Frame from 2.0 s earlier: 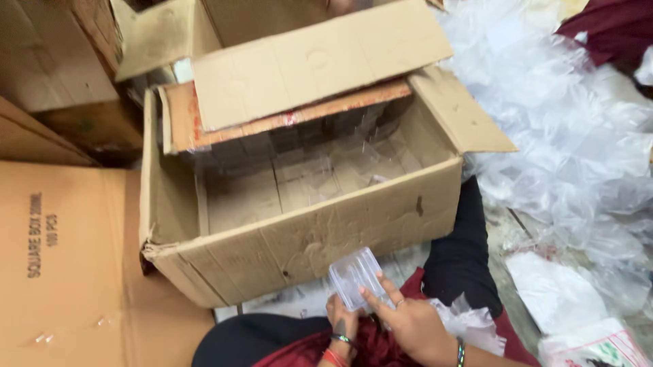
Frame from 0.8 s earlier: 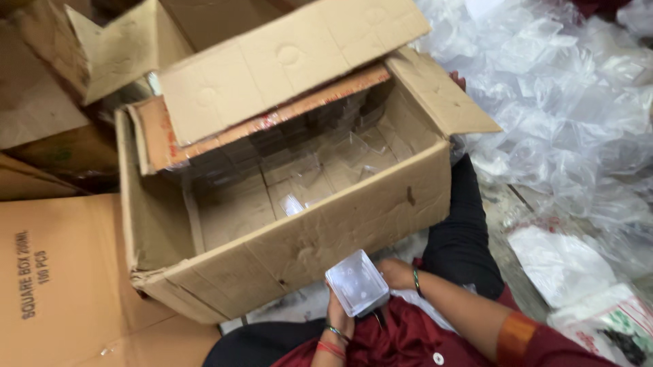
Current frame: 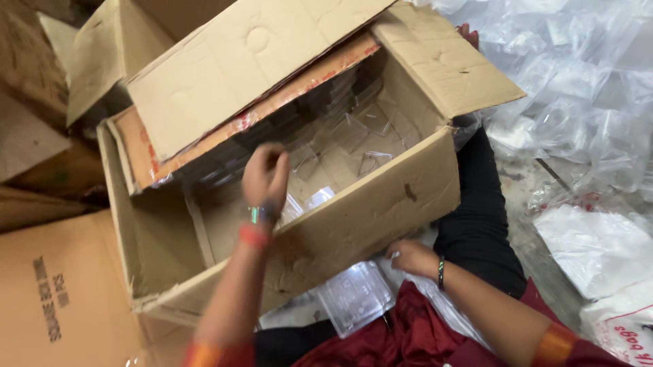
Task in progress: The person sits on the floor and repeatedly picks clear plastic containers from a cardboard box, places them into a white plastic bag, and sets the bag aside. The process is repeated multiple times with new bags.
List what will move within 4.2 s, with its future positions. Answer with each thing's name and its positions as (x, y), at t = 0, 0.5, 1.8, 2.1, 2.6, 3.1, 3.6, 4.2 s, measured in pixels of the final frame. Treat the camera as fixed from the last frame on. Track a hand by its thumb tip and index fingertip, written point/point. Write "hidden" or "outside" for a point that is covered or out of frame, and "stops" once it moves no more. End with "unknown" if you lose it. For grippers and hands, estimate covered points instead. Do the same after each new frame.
clear square plastic container: hidden hidden (263, 161) outside (421, 277) (340, 285) (343, 298) (343, 298)
clear square plastic container: hidden hidden (252, 169) outside (267, 361) (348, 282) hidden hidden
bunch of thin plastic bags: (439, 301) (435, 324) (434, 283) (479, 320) (488, 365) (432, 339) (451, 328) (429, 355)
left hand: (284, 157)/(281, 153) (293, 178)/(276, 158) (230, 186)/(236, 149) outside/(286, 324) outside/(268, 351) (334, 293)/(310, 267) (369, 335)/(347, 315) (381, 335)/(370, 318)
right hand: (391, 264)/(386, 256) (384, 292)/(376, 285) (388, 259)/(384, 254) (430, 265)/(410, 233) (439, 285)/(455, 223) (382, 276)/(373, 255) (450, 293)/(441, 275) (452, 294)/(447, 296)

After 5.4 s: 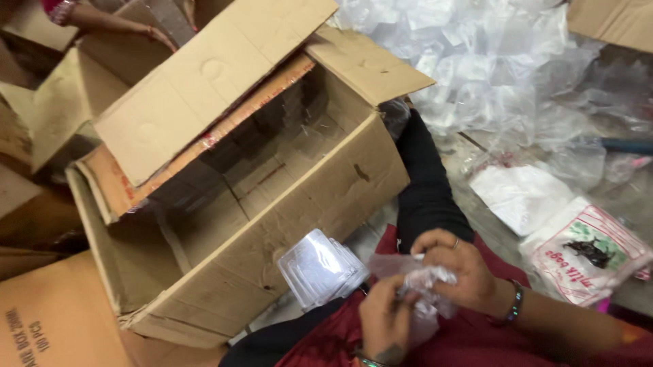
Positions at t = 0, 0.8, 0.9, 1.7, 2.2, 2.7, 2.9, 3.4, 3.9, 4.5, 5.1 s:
clear square plastic container: (315, 265) (315, 265) (315, 265) (315, 265) (315, 265) (315, 265) (315, 265) (324, 256) (332, 270) (357, 271) (449, 84)
bunch of thin plastic bags: (420, 296) (455, 316) (451, 338) (456, 334) (442, 331) (398, 292) (434, 294) hidden hidden (426, 317) (415, 292)
thin white plastic bag: (410, 291) (426, 327) (425, 339) (417, 329) (385, 340) (339, 327) (343, 319) (331, 259) (352, 279) (367, 287) (447, 91)
left hand: (413, 295)/(406, 281) (405, 289)/(396, 284) (411, 292)/(405, 285) (372, 298)/(373, 293) (316, 307)/(333, 325) (289, 319)/(304, 321) (294, 290)/(307, 294) (287, 255)/(276, 244) (296, 270)/(282, 244) (308, 254)/(302, 246) (318, 279)/(280, 264)
right hand: (431, 280)/(429, 269) (432, 300)/(414, 277) (412, 312)/(402, 296) (404, 283)/(401, 281) (394, 287)/(398, 307) (368, 243)/(346, 236) (357, 258)/(351, 278) (341, 216)/(330, 198) (342, 244)/(336, 234) (389, 293)/(368, 243) (470, 29)/(465, 34)

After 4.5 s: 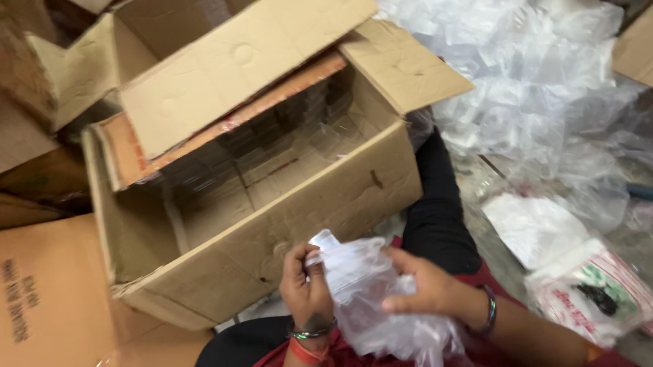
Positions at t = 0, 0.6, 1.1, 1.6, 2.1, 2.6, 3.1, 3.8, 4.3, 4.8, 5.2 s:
clear square plastic container: (359, 277) (478, 104) hidden hidden hidden hidden hidden hidden hidden hidden hidden
bunch of thin plastic bags: (423, 336) (416, 309) (410, 287) (421, 332) (417, 347) (431, 356) (416, 336) (397, 330) (392, 341) (402, 332) (424, 310)
thin white plastic bag: (367, 296) (475, 111) hidden hidden hidden hidden hidden hidden hidden hidden hidden
thin white plastic bag: hidden hidden hidden (385, 307) (364, 303) (361, 301) (374, 306) (370, 316) (365, 315) (364, 329) (346, 314)
left hand: (313, 252)/(307, 244) (319, 279)/(283, 259) (379, 286)/(377, 283) (360, 306)/(349, 304) (333, 293)/(331, 294) (309, 307)/(300, 276) (361, 289)/(357, 287) (347, 292)/(344, 293) (345, 303)/(337, 291) (327, 296)/(338, 302) (290, 293)/(309, 297)
right hand: (388, 306)/(374, 252) (510, 51)/(503, 55) (439, 236)/(422, 238) (408, 283)/(400, 279) (394, 288)/(389, 296) (400, 287)/(402, 300) (373, 297)/(355, 254) (374, 277)/(374, 278) (371, 288)/(363, 286) (391, 298)/(390, 306) (369, 263)/(370, 277)

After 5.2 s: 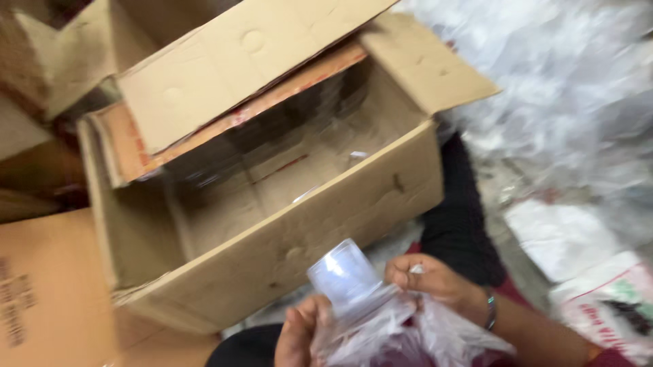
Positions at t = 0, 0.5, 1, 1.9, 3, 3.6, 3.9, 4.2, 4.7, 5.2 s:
clear square plastic container: (343, 272) (343, 283) (337, 285) (518, 128) hidden hidden hidden hidden hidden hidden
bunch of thin plastic bags: (454, 331) (392, 314) (392, 316) hidden (437, 344) (470, 331) (469, 351) (416, 269) (420, 247) (480, 337)
thin white plastic bag: (367, 331) (352, 301) (344, 296) (512, 131) hidden hidden hidden hidden hidden hidden
thin white plastic bag: hidden hidden hidden hidden (426, 345) (373, 318) (399, 346) outside outside (418, 325)
left hand: (306, 305)/(325, 309) (306, 280)/(301, 270) (311, 277)/(307, 264) (280, 281)/(252, 272) (395, 329)/(389, 315) (342, 327)/(340, 322) (403, 365)/(367, 313) (388, 339)/(381, 334) (371, 330)/(369, 326) (388, 315)/(374, 302)
right hand: (393, 277)/(393, 291) (359, 255)/(342, 239) (368, 266)/(355, 255) (560, 90)/(530, 94) (418, 293)/(423, 283) (448, 316)/(422, 270) (408, 299)/(395, 289) (411, 353)/(404, 347) (417, 234)/(425, 228) (482, 299)/(432, 267)

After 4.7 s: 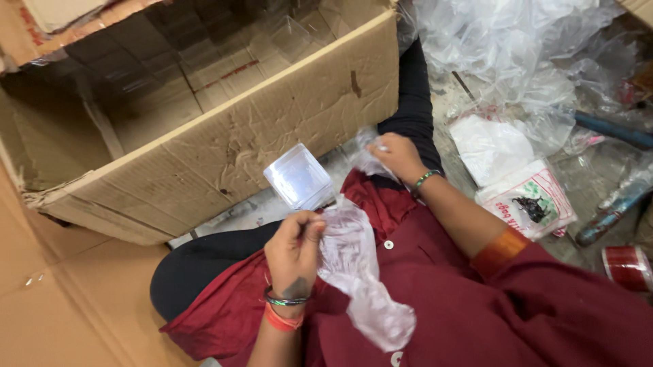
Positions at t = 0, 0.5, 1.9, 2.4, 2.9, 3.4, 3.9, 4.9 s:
bunch of thin plastic bags: (369, 158) (413, 206) (410, 264) (433, 263) (405, 249) (401, 259) (393, 263) (447, 225)
thin white plastic bag: (359, 270) (362, 212) (357, 224) (359, 221) (378, 222) (359, 198) (354, 208) (360, 196)
left hand: (319, 222)/(317, 219) (334, 205)/(322, 195) (307, 203)/(309, 213) (284, 200)/(299, 203) (393, 245)/(346, 195) (333, 211)/(330, 211) (310, 219)/(313, 200) (297, 180)/(303, 184)
right hand: (368, 148)/(376, 144) (419, 184)/(378, 163) (353, 192)/(348, 193) (389, 176)/(378, 192) (379, 182)/(378, 183) (375, 191)/(368, 189) (393, 162)/(379, 177) (431, 162)/(410, 155)

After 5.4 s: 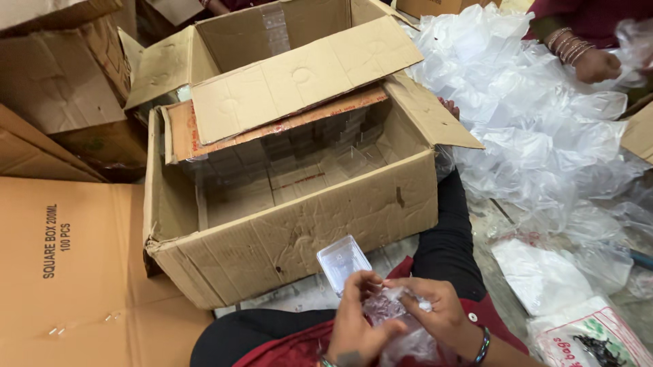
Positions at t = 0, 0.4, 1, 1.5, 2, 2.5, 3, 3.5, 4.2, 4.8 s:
clear square plastic container: (343, 261) (343, 261) (343, 261) (343, 269) (345, 272) (362, 268) (482, 179) hidden hidden hidden
bunch of thin plastic bags: (454, 346) (422, 345) (421, 335) hidden hidden hidden (472, 243) (432, 227) (415, 308) (414, 309)
thin white plastic bag: (400, 326) (396, 318) (364, 315) (346, 290) (351, 298) (365, 299) (478, 193) hidden hidden hidden
left hand: (403, 323)/(375, 283) (370, 294)/(372, 297) (314, 282)/(323, 280) (316, 277)/(311, 260) (323, 281)/(317, 265) (325, 258)/(331, 257) (338, 257)/(319, 242) (390, 278)/(363, 242) (396, 302)/(389, 300) (412, 327)/(389, 285)
right hand: (400, 300)/(388, 287) (418, 299)/(404, 299) (387, 265)/(382, 274) (363, 256)/(354, 242) (365, 268)/(360, 264) (378, 271)/(374, 261) (502, 191)/(489, 198) (427, 222)/(424, 227) (418, 277)/(409, 263) (407, 287)/(404, 268)

